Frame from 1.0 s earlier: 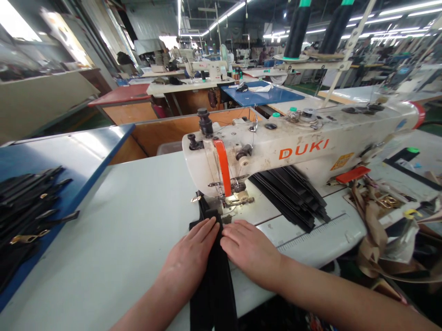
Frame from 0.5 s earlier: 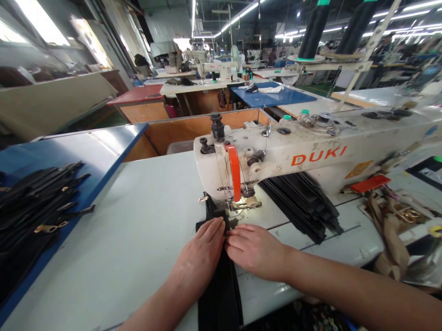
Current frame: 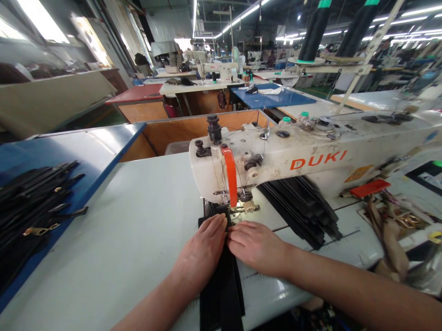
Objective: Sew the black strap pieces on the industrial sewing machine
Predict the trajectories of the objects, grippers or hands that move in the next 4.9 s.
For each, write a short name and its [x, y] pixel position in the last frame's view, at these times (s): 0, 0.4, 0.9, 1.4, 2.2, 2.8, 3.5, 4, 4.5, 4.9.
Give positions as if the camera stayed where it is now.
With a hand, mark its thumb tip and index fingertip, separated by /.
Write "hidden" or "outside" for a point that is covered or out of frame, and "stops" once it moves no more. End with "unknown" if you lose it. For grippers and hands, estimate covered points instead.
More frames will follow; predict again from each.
black zipper panel with gold pull: [221, 274] [226, 263] [225, 264] [222, 257] [223, 255] [222, 256] [221, 255] [222, 255] [221, 240] [217, 216]
left hand: [223, 234]/[230, 223] [227, 228]/[233, 219] [227, 237]/[232, 225] outside/[244, 308] outside/[245, 311] outside/[246, 312] outside/[244, 311] outside/[241, 315] [223, 303]/[240, 283] [220, 250]/[230, 240]
right hand: [229, 247]/[231, 248] [232, 238]/[233, 240] [235, 239]/[232, 237] [258, 296]/[248, 292] [261, 304]/[247, 300] [267, 305]/[252, 304] [260, 321]/[244, 311] [261, 317]/[245, 311] [252, 288]/[242, 281] [240, 244]/[238, 241]

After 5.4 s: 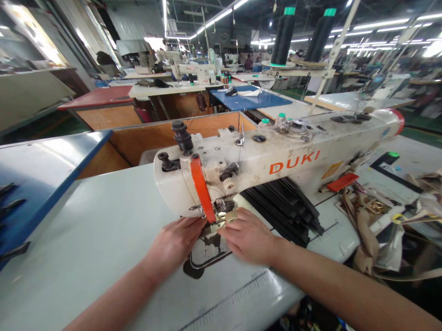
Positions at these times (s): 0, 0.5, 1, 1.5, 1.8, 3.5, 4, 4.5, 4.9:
black zipper panel with gold pull: [202, 223] [163, 257] outside [155, 323] [167, 280] outside outside outside [148, 330]
black strap strip: hidden hidden hidden hidden hidden outside outside [178, 280] [161, 299]
left hand: [203, 231]/[209, 222] [180, 313]/[197, 292] [170, 323]/[172, 297] [171, 253]/[162, 240] [165, 229]/[154, 216] outside outside/[163, 312] [153, 256]/[171, 239] [158, 263]/[173, 239]
right hand: [225, 238]/[220, 238] [229, 254]/[223, 259] [235, 270]/[225, 273] outside/[162, 324] outside/[181, 297] unknown

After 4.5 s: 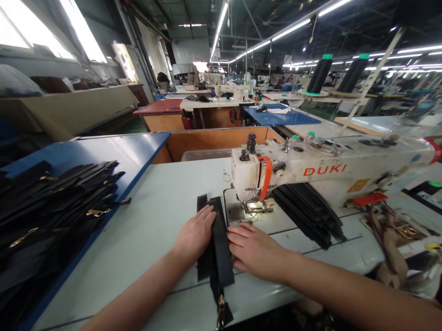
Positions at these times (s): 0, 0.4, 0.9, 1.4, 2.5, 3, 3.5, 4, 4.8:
black zipper panel with gold pull: [211, 257] [213, 256] [214, 269] [242, 290] [251, 273] [250, 269] [249, 262] [249, 262] [241, 277]
black strap strip: [221, 243] [210, 251] [219, 271] [245, 282] [248, 275] [248, 271] [246, 267] [247, 267] [248, 282]
left hand: [206, 221]/[216, 214] [207, 228]/[217, 214] [214, 246]/[226, 224] [236, 254]/[245, 238] [239, 249]/[247, 232] [238, 247]/[248, 231] [236, 249]/[246, 231] [237, 248]/[247, 232] [237, 243]/[246, 233]
right hand: [229, 263]/[225, 247] [223, 257]/[222, 257] [226, 250]/[223, 239] [250, 288]/[239, 264] [250, 291]/[240, 264] [251, 292]/[240, 266] [252, 288]/[241, 269] [252, 288]/[240, 266] [248, 253]/[245, 252]

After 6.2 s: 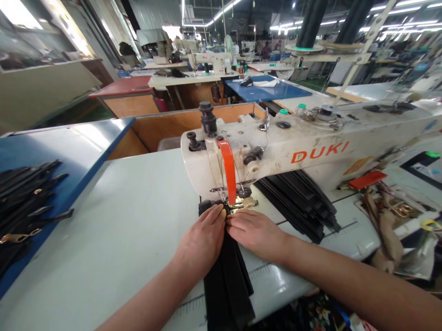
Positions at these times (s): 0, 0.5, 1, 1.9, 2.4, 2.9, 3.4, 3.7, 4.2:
black zipper panel with gold pull: [220, 267] [224, 268] [218, 255] [217, 279] [217, 277] [211, 301] [215, 292] stops
black strap strip: [235, 264] [235, 266] [232, 256] [235, 262] [233, 258] [228, 290] [228, 282] stops
left hand: [224, 225]/[231, 215] [227, 261]/[235, 241] outside/[246, 313] [213, 236]/[229, 215] [216, 235]/[230, 217] [211, 261]/[227, 235] [211, 260]/[226, 233] [210, 261]/[227, 233] [214, 258]/[229, 234]
right hand: [230, 233]/[231, 235] [241, 243]/[232, 239] [267, 305]/[252, 300] [247, 315]/[248, 309] [231, 256]/[228, 255] [227, 292]/[221, 282] [226, 296]/[223, 281] [229, 294]/[224, 278] [230, 294]/[224, 280]

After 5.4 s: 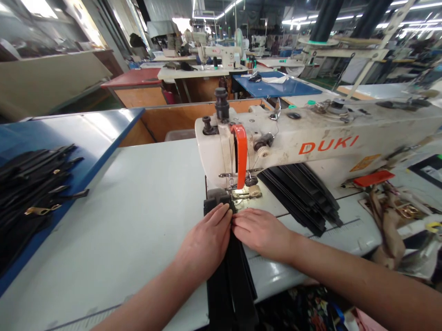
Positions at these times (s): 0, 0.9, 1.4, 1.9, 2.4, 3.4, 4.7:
black zipper panel with gold pull: [222, 273] [227, 256] [223, 240] [224, 239] [224, 239] [222, 238] [213, 199]
black strap strip: [238, 269] [241, 250] [237, 238] [237, 238] [238, 238] [235, 237] [223, 206]
left hand: [229, 228]/[235, 216] [230, 216]/[236, 207] [247, 307]/[253, 281] [234, 312]/[250, 296] [240, 319]/[253, 294] [239, 315]/[250, 293] [225, 220]/[227, 200]
right hand: [235, 233]/[235, 234] [235, 221]/[235, 221] [266, 275]/[254, 267] [270, 288]/[257, 280] [275, 289]/[256, 283] [264, 291]/[254, 288] [239, 212]/[238, 213]

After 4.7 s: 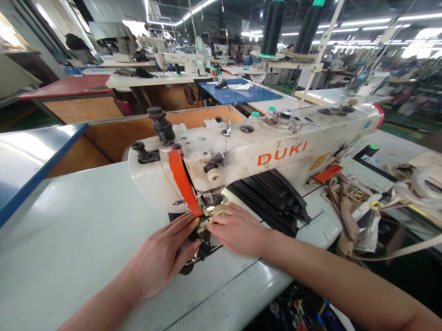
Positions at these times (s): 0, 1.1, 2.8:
black zipper panel with gold pull: [181, 225] [150, 259] hidden
black strap strip: [194, 230] [162, 249] hidden
left hand: [198, 247]/[199, 222] outside/[177, 305] unknown
right hand: [213, 233]/[213, 234] [200, 291]/[197, 298] [198, 296]/[194, 290]

